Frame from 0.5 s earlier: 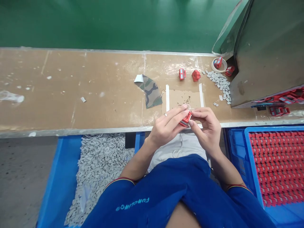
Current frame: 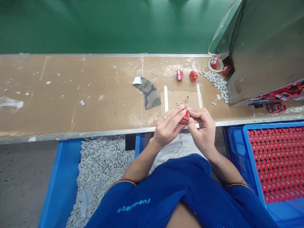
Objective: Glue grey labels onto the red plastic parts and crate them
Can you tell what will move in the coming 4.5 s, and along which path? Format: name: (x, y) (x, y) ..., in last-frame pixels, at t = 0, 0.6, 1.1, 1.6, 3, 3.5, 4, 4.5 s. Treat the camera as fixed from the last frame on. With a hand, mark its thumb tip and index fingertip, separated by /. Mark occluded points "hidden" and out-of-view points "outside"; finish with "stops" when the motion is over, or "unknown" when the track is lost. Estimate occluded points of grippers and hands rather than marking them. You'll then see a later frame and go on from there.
red plastic part with grey labels: (185, 117) (179, 121) (178, 125) (177, 125) (177, 127) (179, 132) (180, 131) (182, 132)
left hand: (187, 123)/(188, 112) (179, 129)/(184, 111) (182, 140)/(185, 115) (182, 141)/(184, 117) (180, 138)/(183, 122) (183, 141)/(185, 127) (185, 138)/(184, 126) (186, 140)/(185, 129)
right hand: (188, 118)/(187, 116) (186, 123)/(185, 121) (186, 125)/(186, 128) (184, 130)/(184, 130) (182, 133)/(181, 134) (183, 135)/(185, 139) (185, 134)/(186, 136) (186, 135)/(186, 138)

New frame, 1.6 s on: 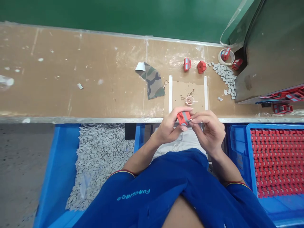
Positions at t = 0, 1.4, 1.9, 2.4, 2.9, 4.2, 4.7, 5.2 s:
red plastic part with grey labels: (184, 118) (183, 120) (185, 125) (186, 124) (187, 126) (181, 141) stops
left hand: (189, 134)/(192, 111) (186, 132)/(189, 115) (188, 135)/(191, 121) (190, 132)/(190, 120) (191, 134)/(190, 123) (183, 144)/(183, 138) stops
right hand: (191, 123)/(192, 124) (187, 126)/(187, 127) (188, 129)/(190, 133) (190, 128)/(191, 130) (191, 130)/(191, 132) (184, 144)/(184, 144) stops

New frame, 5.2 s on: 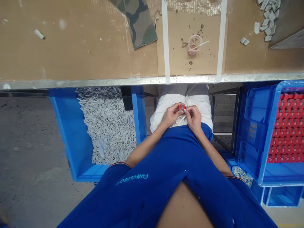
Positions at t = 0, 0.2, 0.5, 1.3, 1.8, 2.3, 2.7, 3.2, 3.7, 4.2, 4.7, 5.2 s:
red plastic part with grey labels: (181, 108) (182, 107) (183, 107) (190, 111) (285, 119) hidden hidden hidden hidden hidden hidden hidden
red plastic part with grey labels: outside outside outside outside outside outside outside outside (164, 11) (171, 51) (174, 53) (175, 53)
thin glue stick: (201, 44) (201, 44) (201, 44) (201, 44) (201, 44) (201, 44) (201, 44) (201, 44) (201, 44) (201, 44) (199, 44) (204, 34)
left hand: (185, 111)/(184, 106) (186, 110)/(184, 106) (186, 110)/(185, 106) (194, 114)/(192, 110) (208, 112)/(205, 111) (200, 105)/(196, 103) (189, 110)/(191, 110) outside (183, 10)/(174, 13) (175, 53)/(173, 46) (179, 59)/(177, 51) (180, 60)/(178, 50)
right hand: (186, 111)/(185, 112) (186, 110)/(187, 111) (187, 109)/(187, 111) (195, 113)/(194, 116) (299, 116)/(287, 122) unknown

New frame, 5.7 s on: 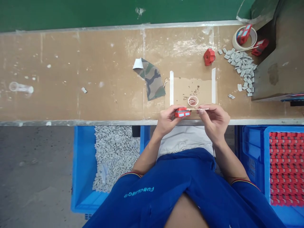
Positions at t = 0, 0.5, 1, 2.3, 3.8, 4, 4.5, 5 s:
red plastic part with grey labels: (182, 113) (182, 113) (182, 113) (181, 114) (181, 119) (181, 118) (181, 120) (183, 121)
left hand: (185, 117)/(185, 109) (185, 117)/(185, 109) (184, 118)/(183, 109) (184, 120)/(184, 110) (183, 122)/(186, 112) (183, 121)/(186, 112) (184, 123)/(185, 112) (185, 125)/(188, 116)
right hand: (199, 110)/(199, 108) (195, 111)/(194, 109) (204, 107)/(205, 90) (230, 106)/(226, 104) (188, 117)/(187, 123) (188, 118)/(186, 124) (187, 119)/(185, 118) (188, 121)/(188, 126)

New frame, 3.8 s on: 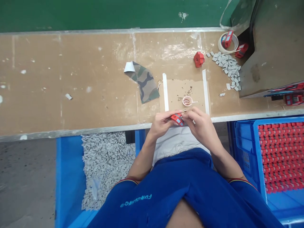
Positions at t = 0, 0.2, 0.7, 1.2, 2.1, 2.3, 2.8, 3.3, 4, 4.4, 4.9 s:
right hand: (184, 116)/(183, 122) (184, 118)/(183, 123) (183, 118)/(181, 118) (185, 121)/(185, 125) (182, 119)/(182, 121) (183, 121)/(183, 124) (182, 122)/(186, 126) stops

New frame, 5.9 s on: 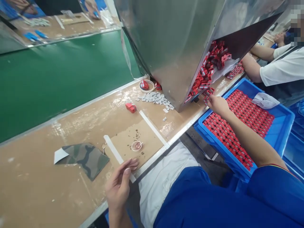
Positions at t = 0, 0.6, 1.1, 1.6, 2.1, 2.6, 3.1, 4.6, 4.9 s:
red plastic part with grey labels: (131, 108) (131, 108) (116, 126) (123, 168) (135, 167) (133, 168) stops
thin glue stick: (140, 145) (140, 145) (140, 145) (138, 145) (133, 149) stops
left hand: (128, 169)/(130, 162) (127, 132)/(125, 126) (104, 120)/(116, 120) (127, 172)/(124, 160) (135, 169)/(134, 158) (139, 172)/(132, 160) (137, 173)/(132, 163) (138, 175)/(133, 161) (138, 177)/(136, 160)
right hand: (209, 101)/(209, 101) (206, 100)/(207, 100) (168, 135)/(167, 131) (138, 147)/(138, 146) (141, 162)/(136, 161) (141, 167)/(136, 166) (140, 168)/(136, 168) (139, 171)/(134, 172) (138, 172)/(138, 172)

